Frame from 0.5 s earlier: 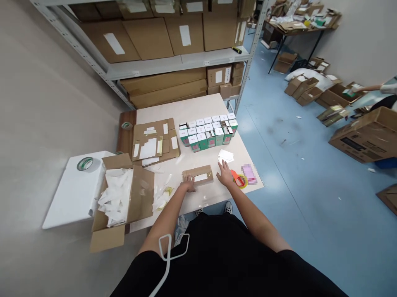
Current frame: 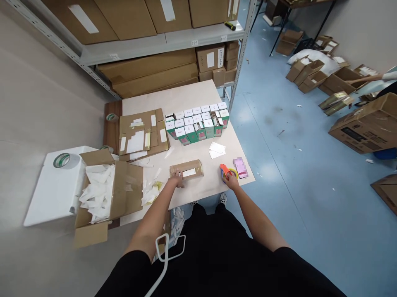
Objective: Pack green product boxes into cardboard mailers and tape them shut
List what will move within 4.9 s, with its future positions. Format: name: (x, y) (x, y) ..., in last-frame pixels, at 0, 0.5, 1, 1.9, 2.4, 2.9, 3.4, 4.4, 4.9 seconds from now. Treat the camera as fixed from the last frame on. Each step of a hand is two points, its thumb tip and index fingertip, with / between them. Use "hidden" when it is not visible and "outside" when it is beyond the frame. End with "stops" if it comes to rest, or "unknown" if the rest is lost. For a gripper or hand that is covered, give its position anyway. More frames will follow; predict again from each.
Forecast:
orange and blue tape dispenser: (228, 173) (228, 171) (189, 163) (179, 174) (179, 174) (183, 173) (183, 172) (180, 170) (180, 170)
left hand: (184, 189)/(182, 173) (186, 189)/(182, 172) (188, 189)/(185, 173) (177, 169)/(179, 168) (171, 168)/(173, 168) (163, 169)/(166, 168) (160, 178)/(164, 175) (175, 173)/(173, 173) (181, 185)/(179, 164)

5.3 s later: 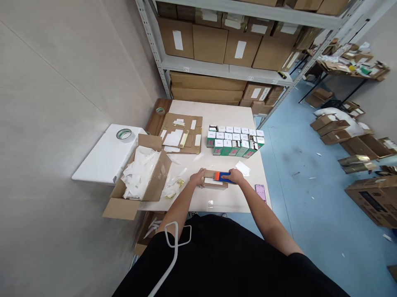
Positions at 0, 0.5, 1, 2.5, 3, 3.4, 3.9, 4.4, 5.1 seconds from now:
small brown cardboard mailer box: (215, 180) (215, 180) (216, 179) (201, 177) (206, 179) (223, 184) (221, 182) (217, 181) (203, 181)
orange and blue tape dispenser: (223, 177) (233, 178) (243, 180) (207, 173) (209, 176) (225, 180) (233, 182) (242, 184) (203, 177)
left hand: (204, 188)/(206, 169) (204, 188)/(206, 169) (205, 188)/(206, 169) (196, 167)/(197, 165) (198, 168)/(201, 169) (215, 173)/(217, 176) (214, 174)/(215, 175) (209, 172)/(211, 175) (195, 169)/(193, 166)
right hand: (220, 177)/(227, 176) (231, 178)/(238, 178) (241, 180)/(247, 181) (204, 173)/(213, 173) (208, 175)/(216, 175) (222, 180)/(230, 177) (233, 182)/(240, 183) (239, 183)/(246, 186) (200, 176)/(209, 177)

